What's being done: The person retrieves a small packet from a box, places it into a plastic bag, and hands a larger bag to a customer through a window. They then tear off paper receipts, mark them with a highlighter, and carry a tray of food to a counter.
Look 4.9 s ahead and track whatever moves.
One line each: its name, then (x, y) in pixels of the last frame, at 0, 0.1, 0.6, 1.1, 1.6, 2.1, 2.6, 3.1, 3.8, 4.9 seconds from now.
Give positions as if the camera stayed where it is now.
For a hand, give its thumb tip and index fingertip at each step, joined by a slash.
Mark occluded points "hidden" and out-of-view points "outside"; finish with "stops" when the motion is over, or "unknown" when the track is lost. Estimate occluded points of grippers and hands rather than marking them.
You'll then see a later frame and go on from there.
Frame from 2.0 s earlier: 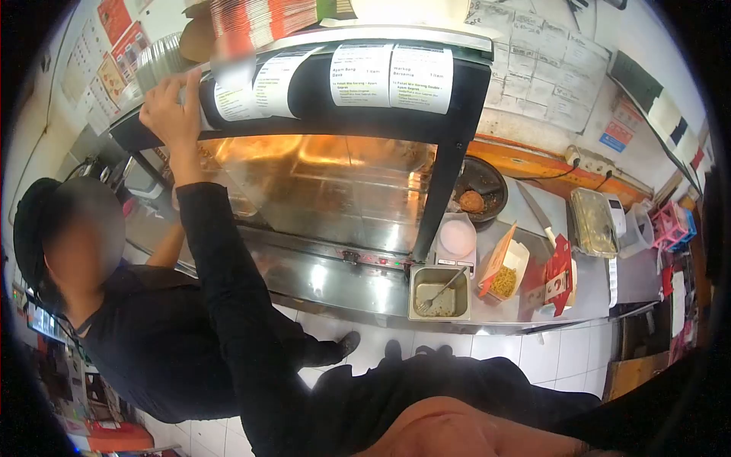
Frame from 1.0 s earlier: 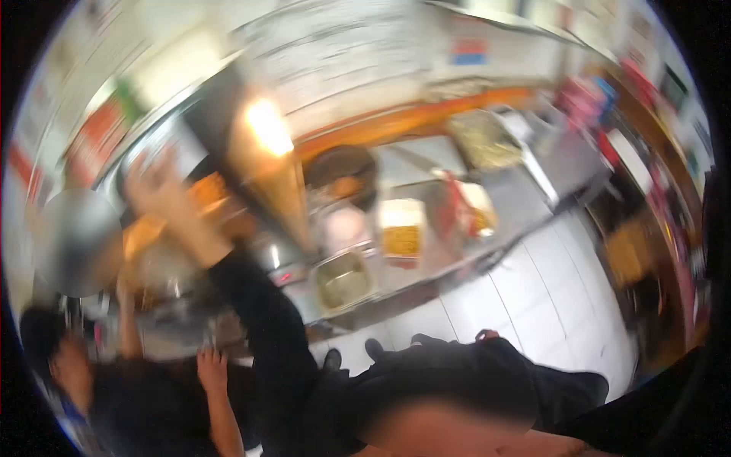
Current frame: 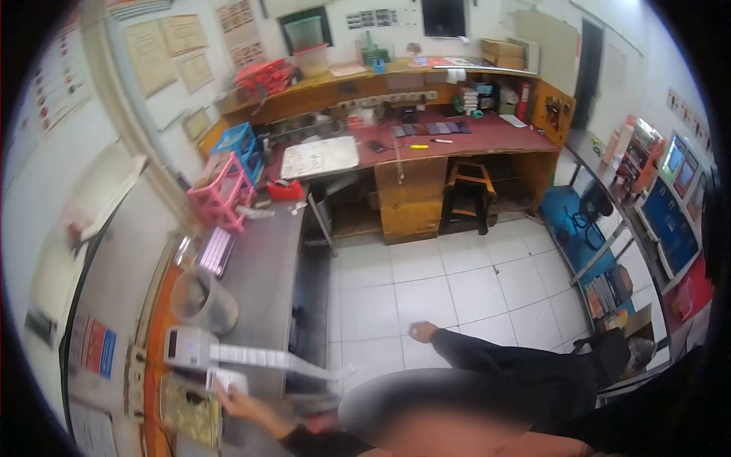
white order receipt with yellow highlighting: (227, 382) (256, 309) (420, 164) (428, 138) (442, 111) (449, 101) (456, 83) (462, 74) (452, 72) (409, 66)
long white receipt with black header bands: (460, 75) (460, 75) (460, 75) (460, 75) (460, 75) (460, 75) (460, 75) (469, 72) (457, 67) (437, 62)
left hand: (232, 384)/(217, 377) (262, 313)/(249, 302) (422, 162)/(420, 155) (429, 130)/(428, 128) (439, 102)/(442, 104) (449, 89)/(449, 89) (462, 76)/(461, 74) (469, 69)/(468, 65) (459, 68)/(456, 59) (412, 56)/(411, 54)
right hand: (412, 336)/(412, 334) (449, 335)/(451, 335) (509, 309)/(511, 314) (462, 171)/(464, 172) (496, 148)/(496, 149) (484, 131)/(489, 126) unknown

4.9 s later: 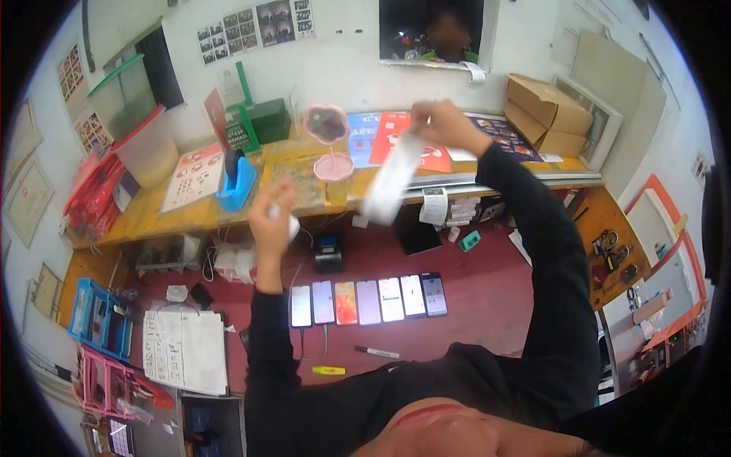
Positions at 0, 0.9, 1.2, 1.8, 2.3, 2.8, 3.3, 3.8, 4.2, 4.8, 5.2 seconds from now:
white order receipt with yellow highlighting: (289, 224) (283, 178) (280, 178) (316, 250) (321, 393) hidden hidden hidden hidden hidden hidden
long white receipt with black header bands: (392, 177) (425, 71) (423, 62) hidden hidden hidden hidden hidden hidden hidden hidden
left hand: (292, 197)/(289, 181) (270, 158)/(270, 150) (265, 159)/(267, 152) (298, 248)/(289, 236) (323, 400)/(302, 388) unknown
right hand: (418, 130)/(420, 124) (429, 69)/(428, 61) (419, 68)/(425, 64) (434, 370)/(433, 355) (418, 379)/(408, 375) outside outside outside unknown

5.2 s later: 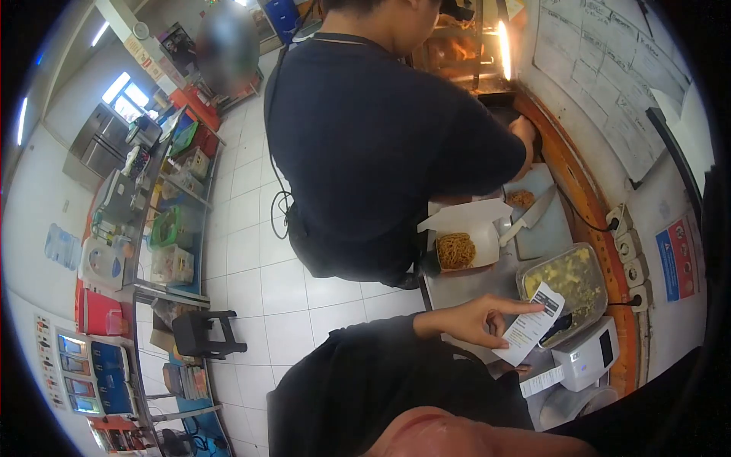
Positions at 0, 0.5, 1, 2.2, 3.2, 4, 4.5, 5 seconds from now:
white order receipt with yellow highlighting: (529, 324) (545, 333) (552, 335) (546, 306) (489, 311) (517, 334) (519, 330) (499, 377)
nearly empty metal tray with yellow food scraps: (565, 290) (565, 290) (565, 290) (565, 290) (565, 290) (563, 294) (563, 298) (564, 333)
black plastic scoop: (561, 326) (561, 326) (561, 326) (561, 326) (564, 324) (576, 359) (594, 362) (618, 364)
left hand: (501, 346)/(540, 310) (518, 348)/(552, 320) (526, 349)/(554, 328) (527, 279)/(542, 285) (464, 287)/(488, 290) (538, 312)/(533, 313) (537, 310)/(535, 313) (516, 357)/(523, 352)
right hand: (495, 356)/(517, 354) (496, 359)/(517, 360) (505, 359)/(523, 360) (495, 359)/(527, 358) (561, 334)/(568, 336) (562, 366)/(565, 373) (582, 365)/(579, 373) (601, 369)/(604, 367)

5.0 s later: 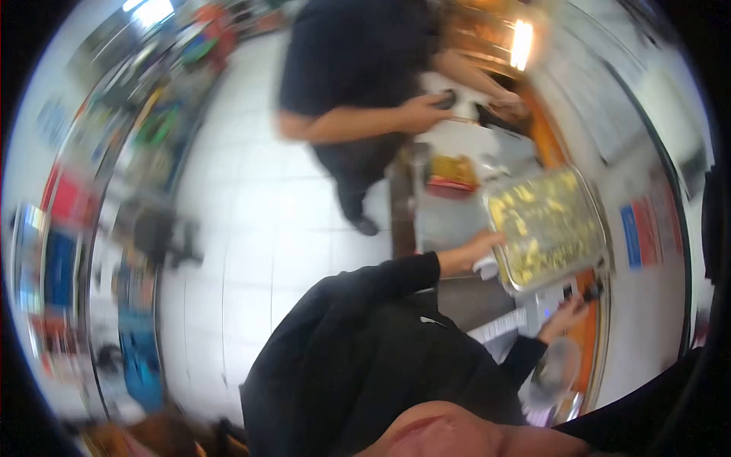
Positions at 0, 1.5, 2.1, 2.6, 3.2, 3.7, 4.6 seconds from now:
white order receipt with yellow highlighting: (485, 266) (158, 405) (120, 407) (97, 400) (89, 383) (104, 389) hidden
nearly empty metal tray with yellow food scraps: (545, 228) (128, 386) (108, 405) (93, 403) stops
black plastic scoop: (591, 294) (223, 298) (89, 325) (78, 345) (66, 364) (69, 369) (75, 392)
left hand: (504, 242)/(508, 244) (148, 405)/(151, 400) (115, 412)/(117, 408) (95, 406)/(96, 402) (86, 390)/(88, 384) (102, 390)/(105, 390) (127, 374)/(131, 378)
right hand: (575, 294)/(576, 295) (222, 302)/(232, 294) (94, 327)/(95, 321) (81, 343)/(84, 343) (69, 362)/(71, 359) (72, 368)/(74, 365) (78, 390)/(80, 387)

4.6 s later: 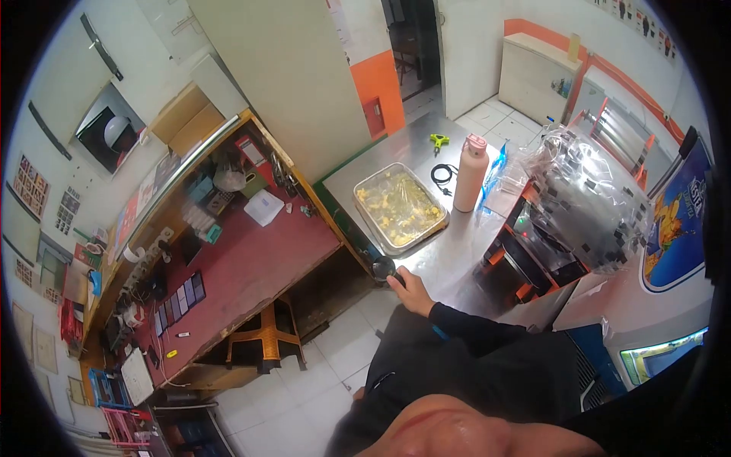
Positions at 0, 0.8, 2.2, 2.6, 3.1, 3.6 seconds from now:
black plastic scoop: (385, 270) (234, 429) outside outside outside hidden
left hand: (373, 392)/(368, 385) (354, 453)/(351, 451) outside unknown
right hand: (390, 279)/(399, 280) (242, 435)/(250, 428) outside outside outside unknown

